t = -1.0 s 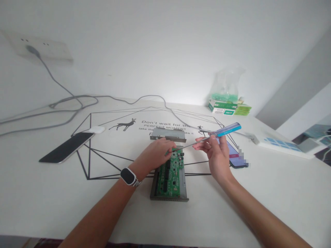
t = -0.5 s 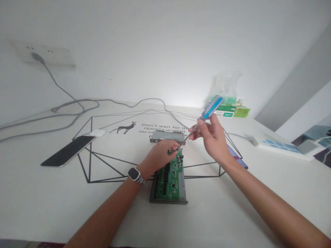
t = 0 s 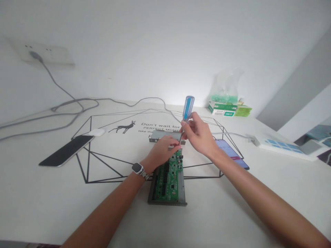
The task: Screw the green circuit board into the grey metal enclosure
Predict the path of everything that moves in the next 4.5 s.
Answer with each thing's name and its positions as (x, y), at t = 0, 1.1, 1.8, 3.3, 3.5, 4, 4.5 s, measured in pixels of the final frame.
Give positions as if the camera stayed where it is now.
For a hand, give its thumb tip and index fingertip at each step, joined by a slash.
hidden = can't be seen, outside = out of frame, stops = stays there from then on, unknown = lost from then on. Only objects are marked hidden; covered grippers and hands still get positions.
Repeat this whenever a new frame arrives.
left hand: (180, 146)/(178, 149) (182, 144)/(179, 146) (184, 141)/(180, 144) (181, 143)/(184, 145) (182, 143)/(185, 143) (182, 143)/(180, 144) (183, 144)/(182, 144)
right hand: (181, 123)/(186, 125) (181, 122)/(189, 126) (178, 124)/(189, 125) (179, 131)/(177, 134) (179, 131)/(179, 134) stops

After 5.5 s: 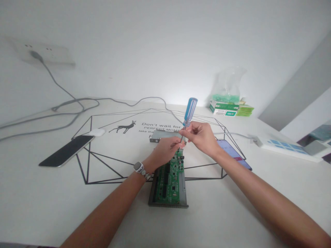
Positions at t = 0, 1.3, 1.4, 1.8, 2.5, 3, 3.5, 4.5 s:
blue-handled screwdriver: (187, 123) (187, 124) (187, 124) (188, 124) (187, 124) (186, 124) (190, 118) (202, 173)
left hand: (183, 144)/(185, 148) (181, 143)/(186, 146) (181, 143)/(185, 146) (181, 142)/(185, 147) (181, 143)/(185, 147) (181, 143)/(184, 147) (177, 143)/(178, 142) (162, 157)/(159, 160)
right hand: (178, 131)/(187, 137) (186, 127)/(187, 126) (185, 128)/(189, 126) (183, 124)/(192, 127) (185, 128)/(189, 127) (183, 126)/(189, 126) (184, 119)/(190, 122) (175, 141)/(177, 138)

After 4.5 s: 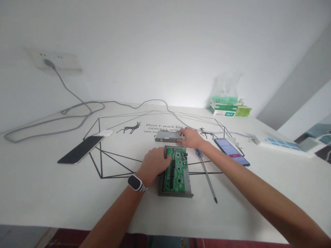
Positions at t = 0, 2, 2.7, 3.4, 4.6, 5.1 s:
grey enclosure base with green circuit board: (175, 172) (167, 154) (167, 155) hidden hidden (176, 141)
grey metal enclosure cover: (170, 136) (180, 150) (180, 152) (178, 154) (186, 133) (176, 143)
left hand: (167, 154)/(164, 158) (165, 137)/(160, 132) (160, 134)/(160, 132) (164, 135)/(163, 131) (159, 145)/(159, 148) (153, 138)/(153, 139)
right hand: (178, 140)/(180, 137) (191, 145)/(189, 151) (189, 147)/(188, 153) (187, 148)/(187, 155) (192, 147)/(195, 133) (192, 154)/(182, 141)

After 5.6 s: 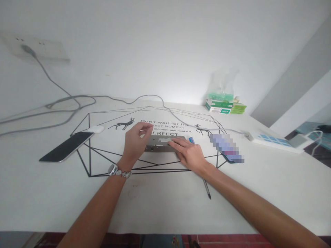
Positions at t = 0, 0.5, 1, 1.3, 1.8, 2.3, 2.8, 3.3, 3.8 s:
blue-handled screwdriver: (200, 167) (200, 167) (200, 167) (200, 167) (200, 167) (190, 150) (206, 132) (207, 133) (208, 129)
grey enclosure base with green circuit board: (165, 143) (165, 142) (165, 142) (165, 142) (159, 139) stops
left hand: (152, 128)/(153, 127) (165, 137)/(167, 138) (167, 137)/(163, 144) (165, 135)/(160, 145) (165, 136)/(160, 146) (168, 139)/(162, 148) (165, 137)/(163, 146) (165, 137)/(163, 146) (170, 145)/(169, 148)
right hand: (180, 150)/(168, 142) (179, 151)/(169, 140) (179, 151)/(170, 139) (175, 150)/(170, 141) (180, 148)/(185, 147) (184, 153)/(192, 153) (192, 133)/(193, 136) (194, 132)/(194, 135) (195, 130)/(196, 134)

